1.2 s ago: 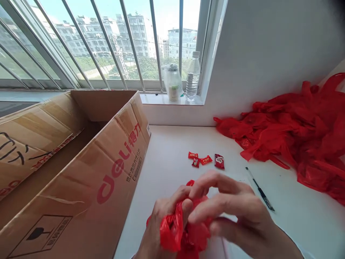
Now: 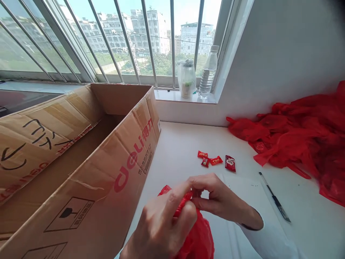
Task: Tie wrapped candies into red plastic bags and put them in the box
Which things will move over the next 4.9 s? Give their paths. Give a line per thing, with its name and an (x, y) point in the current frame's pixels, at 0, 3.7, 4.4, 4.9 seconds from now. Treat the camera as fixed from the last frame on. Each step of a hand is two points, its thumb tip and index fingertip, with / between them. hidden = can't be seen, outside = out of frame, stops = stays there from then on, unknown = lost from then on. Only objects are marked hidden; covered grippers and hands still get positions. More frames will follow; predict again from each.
empty red plastic bag: hidden (262, 182) (194, 192) (191, 183)
left hand: (182, 209)/(189, 213) (180, 209)/(184, 211) (189, 191)/(191, 184) (171, 175)/(173, 177)
right hand: (187, 204)/(175, 197) (269, 179)/(264, 174) (198, 181)/(198, 183) (216, 172)/(216, 176)

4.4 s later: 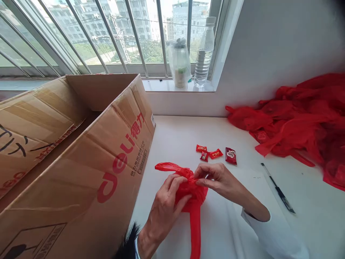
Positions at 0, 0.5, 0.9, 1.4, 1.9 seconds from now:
empty red plastic bag: (192, 193) (188, 183) (191, 198) (192, 182) (196, 192)
left hand: (187, 192)/(189, 185) (166, 176)/(168, 178) (190, 193)/(192, 186) (167, 175)/(166, 181) (180, 182)/(185, 188)
right hand: (196, 180)/(196, 183) (215, 169)/(215, 174) (189, 193)/(193, 187) (210, 163)/(215, 169) (205, 171)/(205, 177)

